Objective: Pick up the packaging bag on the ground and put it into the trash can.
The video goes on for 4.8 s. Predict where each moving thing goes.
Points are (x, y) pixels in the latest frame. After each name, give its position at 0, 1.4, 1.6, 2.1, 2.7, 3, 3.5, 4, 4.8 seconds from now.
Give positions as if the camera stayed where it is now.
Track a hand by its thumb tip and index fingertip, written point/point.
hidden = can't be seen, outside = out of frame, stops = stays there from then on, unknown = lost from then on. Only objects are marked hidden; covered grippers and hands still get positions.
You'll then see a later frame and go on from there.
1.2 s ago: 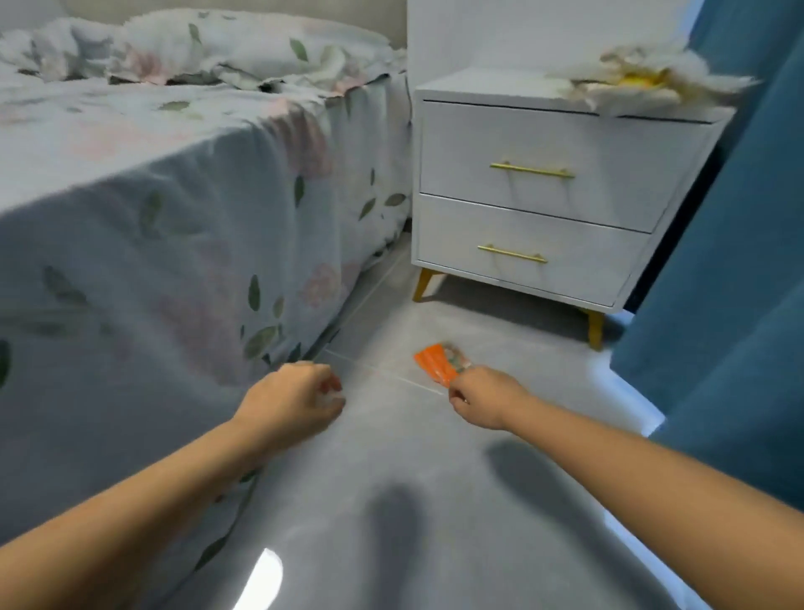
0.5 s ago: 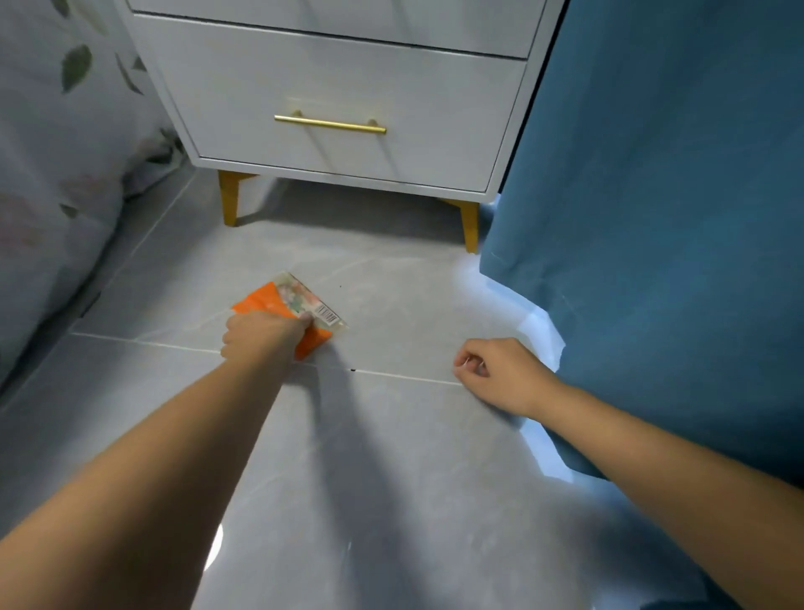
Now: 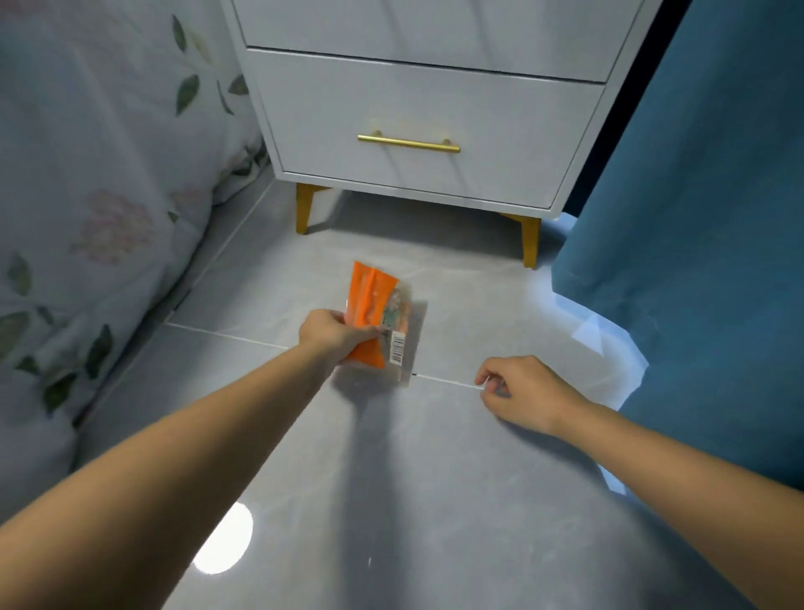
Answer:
orange snack wrapper: (378, 318) outside outside outside hidden hidden hidden hidden hidden
left hand: (387, 328)/(365, 332) outside outside unknown
right hand: (488, 390)/(478, 386) outside outside outside unknown

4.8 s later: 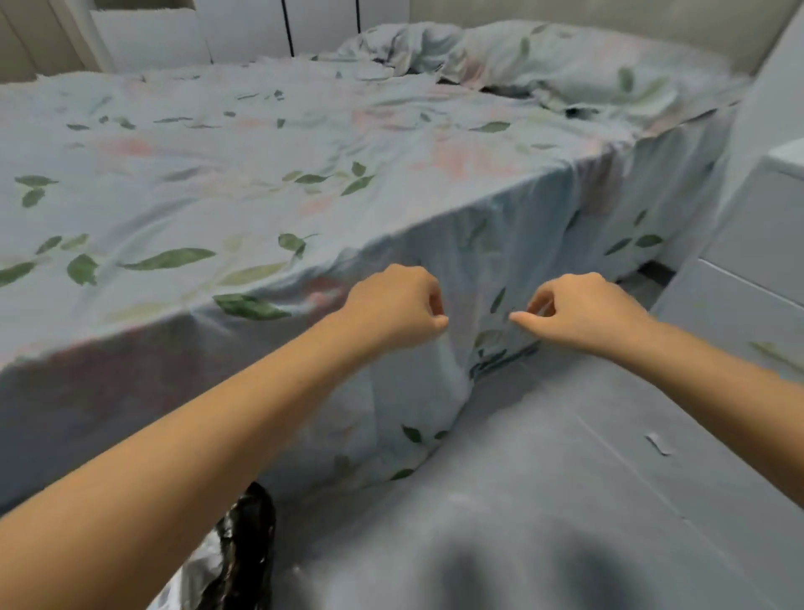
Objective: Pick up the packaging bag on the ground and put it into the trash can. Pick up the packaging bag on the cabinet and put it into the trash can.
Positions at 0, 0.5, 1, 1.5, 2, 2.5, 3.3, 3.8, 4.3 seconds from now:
pale yellow packaging bag: outside outside outside outside outside (794, 284) (148, 551) (180, 581) (194, 609)
yellow and frosted white packaging bags: outside outside outside outside outside (770, 223) outside outside outside
left hand: (447, 316)/(443, 320) outside outside outside outside outside/(763, 243) outside outside outside
right hand: (503, 315)/(525, 325) outside outside outside outside outside/(803, 200) (8, 546)/(41, 521) (74, 571)/(119, 538) (113, 577)/(176, 537)

